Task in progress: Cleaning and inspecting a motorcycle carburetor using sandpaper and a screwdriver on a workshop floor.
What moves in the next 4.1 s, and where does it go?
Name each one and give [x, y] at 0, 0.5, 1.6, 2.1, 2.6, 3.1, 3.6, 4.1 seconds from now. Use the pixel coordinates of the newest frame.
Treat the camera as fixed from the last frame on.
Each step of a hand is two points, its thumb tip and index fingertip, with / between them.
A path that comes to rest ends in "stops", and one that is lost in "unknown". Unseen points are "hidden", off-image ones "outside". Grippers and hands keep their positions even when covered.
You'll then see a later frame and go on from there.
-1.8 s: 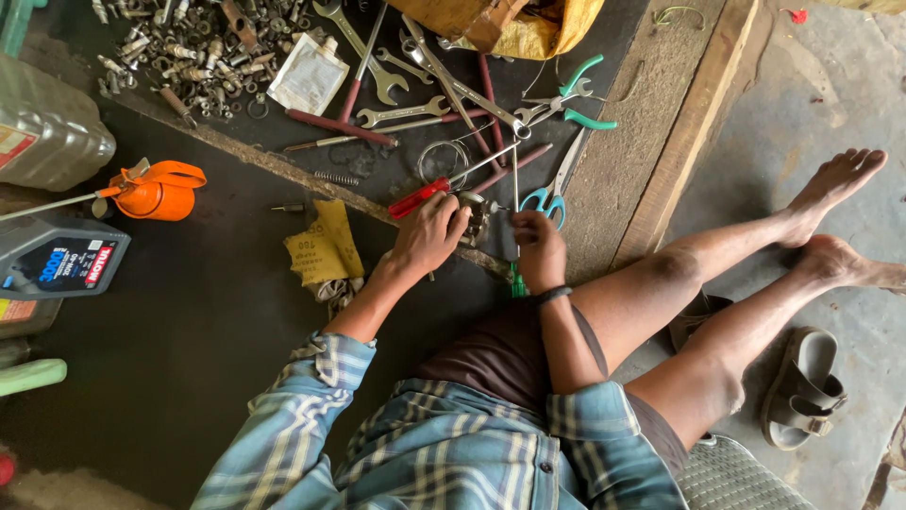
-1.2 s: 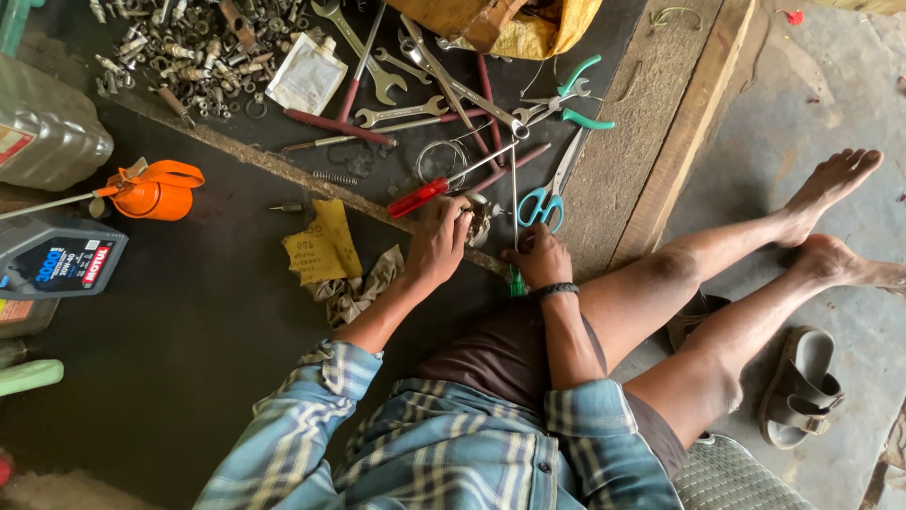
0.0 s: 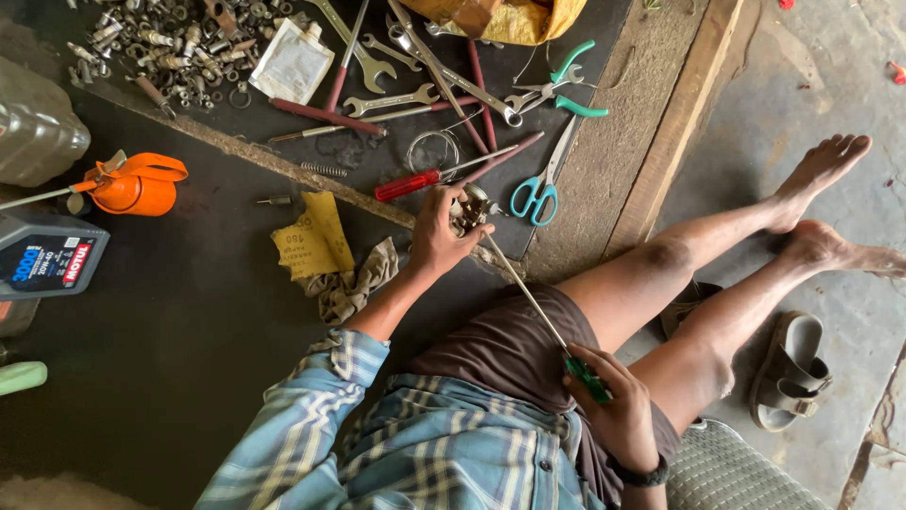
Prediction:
right hand: [567, 379]/[571, 344] [567, 369]/[568, 342] [563, 368]/[565, 339] [570, 363]/[572, 337] [582, 361]/[588, 350] [577, 356]/[587, 340] [586, 357]/[590, 340] [579, 356]/[593, 336]

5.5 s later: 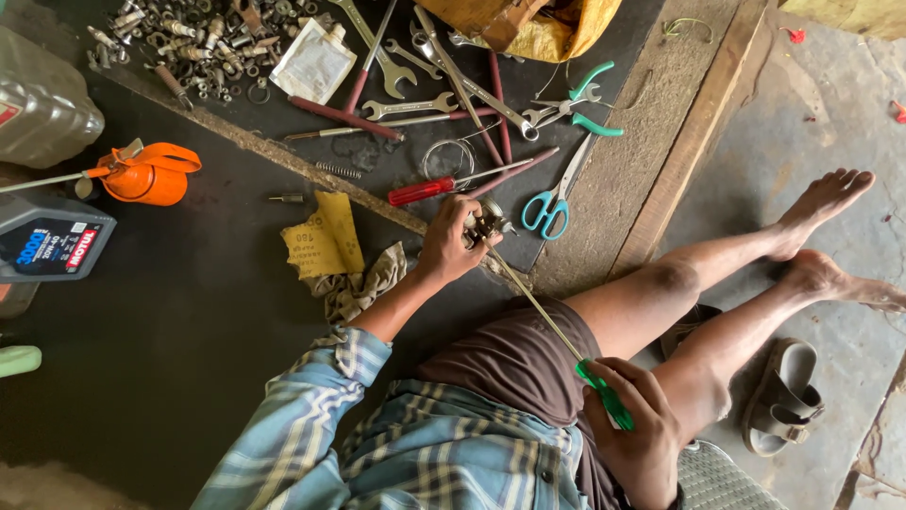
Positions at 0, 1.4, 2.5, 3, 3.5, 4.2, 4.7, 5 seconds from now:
long green-handled screwdriver: [561, 337] [555, 338] [572, 335] [573, 337] [578, 331] [569, 338] [564, 340] [549, 342]
right hand: [590, 389]/[591, 362] [583, 391]/[586, 369] [607, 384]/[632, 372] [591, 378]/[644, 371] [611, 382]/[645, 379] [605, 408]/[654, 394] [612, 411]/[625, 398] [593, 411]/[583, 412]

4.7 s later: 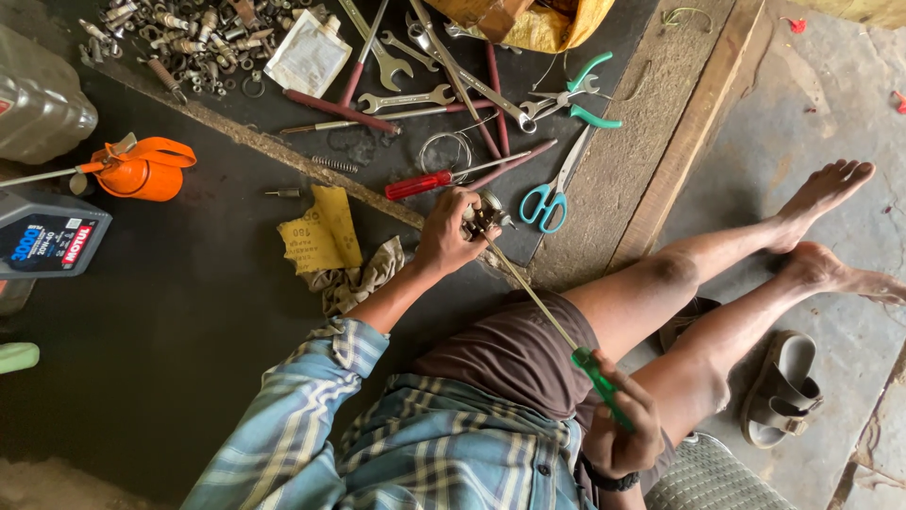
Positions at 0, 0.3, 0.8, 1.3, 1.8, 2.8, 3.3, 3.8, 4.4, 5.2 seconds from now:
long green-handled screwdriver: [563, 334] [548, 337] [564, 330] [563, 332] [561, 336] [563, 339] [532, 339] [548, 345] [559, 333] [571, 327]
right hand: [612, 406]/[624, 393] [592, 405]/[582, 406] [605, 392]/[612, 387] [591, 388]/[627, 394] [586, 391]/[624, 390] [600, 398]/[616, 405] [551, 406]/[556, 422] [574, 403]/[578, 409] [586, 390]/[605, 405] [589, 374]/[638, 377]

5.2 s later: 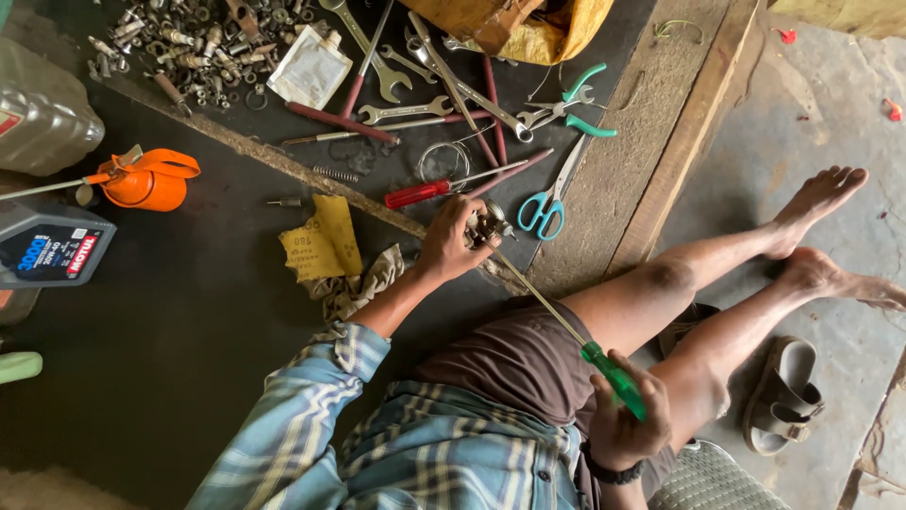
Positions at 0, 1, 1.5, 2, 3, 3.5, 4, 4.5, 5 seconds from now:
long green-handled screwdriver: [572, 333] [552, 347] [549, 347] [554, 343] [569, 337] [570, 341] [570, 338] [564, 341] [558, 345]
right hand: [591, 379]/[639, 381] [589, 408]/[597, 424] [575, 411]/[590, 424] [583, 419]/[588, 423] [607, 399]/[640, 385] [598, 399]/[634, 386] [596, 397]/[630, 383] [588, 390]/[612, 376] [575, 398]/[590, 378]

